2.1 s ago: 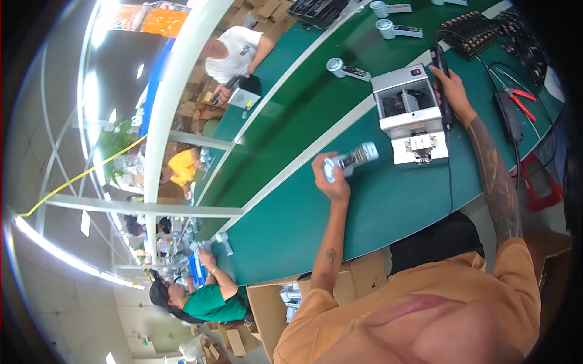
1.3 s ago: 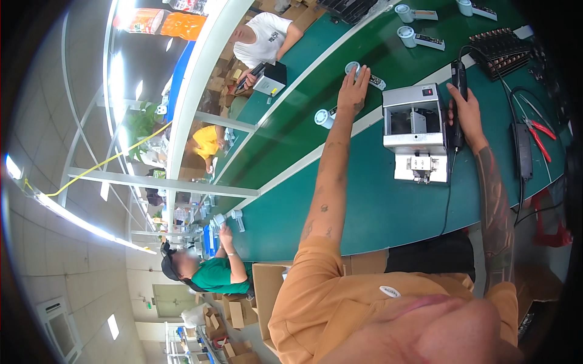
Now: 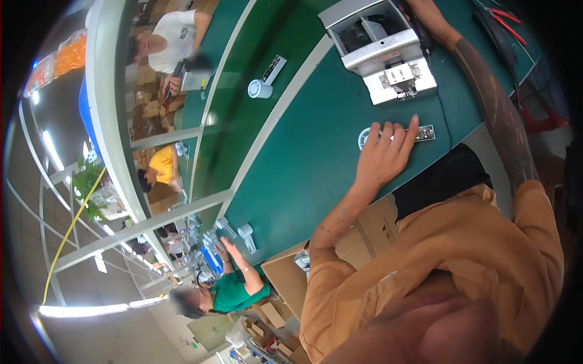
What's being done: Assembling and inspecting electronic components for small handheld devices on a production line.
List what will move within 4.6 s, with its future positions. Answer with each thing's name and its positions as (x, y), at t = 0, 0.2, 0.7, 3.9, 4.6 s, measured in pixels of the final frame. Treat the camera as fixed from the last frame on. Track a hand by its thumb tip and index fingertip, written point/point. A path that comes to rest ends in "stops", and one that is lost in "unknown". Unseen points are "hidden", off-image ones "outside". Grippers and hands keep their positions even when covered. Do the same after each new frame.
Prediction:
light blue handheld fan with exposed circuit board: (398, 136) (401, 138) (398, 137) (406, 126) (405, 129)
left hand: (404, 142)/(410, 118) (414, 143)/(418, 120) (404, 141)/(416, 130) (410, 133)/(424, 126) (408, 137)/(420, 127)
right hand: outside outside/(403, 1) outside outside outside

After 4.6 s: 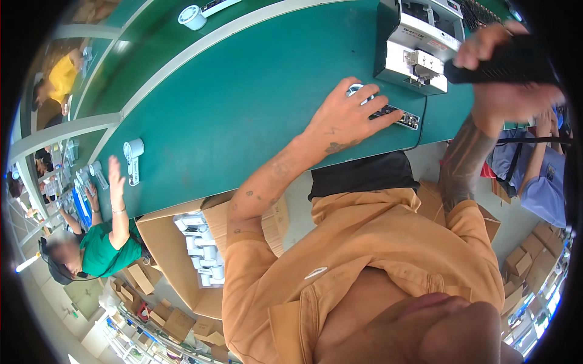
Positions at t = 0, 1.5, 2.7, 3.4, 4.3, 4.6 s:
light blue handheld fan with exposed circuit board: (383, 108) (385, 110) (372, 96) stops
black electric screwdriver: (504, 62) (495, 113) (491, 40) (481, 93) (480, 117) (478, 113)
left hand: (377, 117)/(396, 114) (376, 120)/(397, 115) (368, 105)/(364, 83) (366, 102)/(367, 84) stops

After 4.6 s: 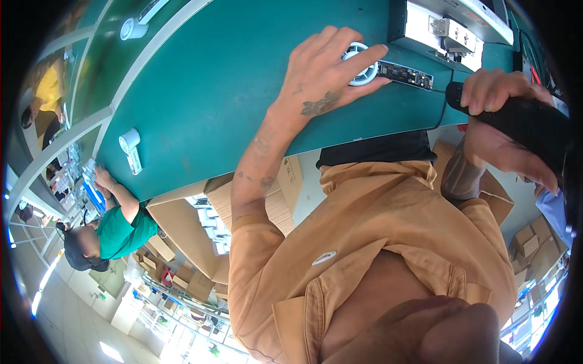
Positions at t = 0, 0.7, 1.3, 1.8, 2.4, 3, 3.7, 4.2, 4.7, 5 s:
light blue handheld fan with exposed circuit board: (383, 70) (401, 83) stops
black electric screwdriver: (515, 116) (524, 43) (508, 71) (504, 67) (510, 77) (489, 62) hidden (528, 90) (505, 85) (502, 84)
left hand: (377, 76)/(383, 52) (388, 100)/(391, 52) (391, 99)/(396, 56) (391, 98)/(398, 55) (391, 100)/(399, 55) (388, 98)/(396, 62) (393, 95)/(400, 59) stops

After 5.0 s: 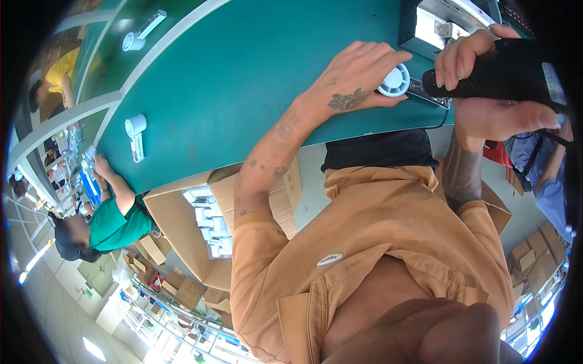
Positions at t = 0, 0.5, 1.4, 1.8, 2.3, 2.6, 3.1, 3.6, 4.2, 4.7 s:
light blue handheld fan with exposed circuit board: (412, 86) (411, 87) outside outside stops
light blue handheld fan with exposed circuit board: hidden hidden outside outside outside (345, 10) (415, 82) stops
black electric screwdriver: (498, 73) (498, 92) (482, 78) (483, 81) (485, 84) (491, 85) (550, 96) (533, 103) (528, 97) (523, 103)
left hand: (400, 96)/(410, 60) (400, 96)/(410, 61) (250, 1)/outside outside outside (317, 15)/outside (401, 86)/(399, 58) (404, 86)/(423, 74) (400, 88)/(420, 86) (401, 85)/(421, 85)
right hand: (554, 157)/(499, 22) (532, 185)/(486, 46) (506, 74)/(485, 54) (504, 76)/(483, 56) (504, 78)/(484, 57) (514, 83)/(488, 58) unknown

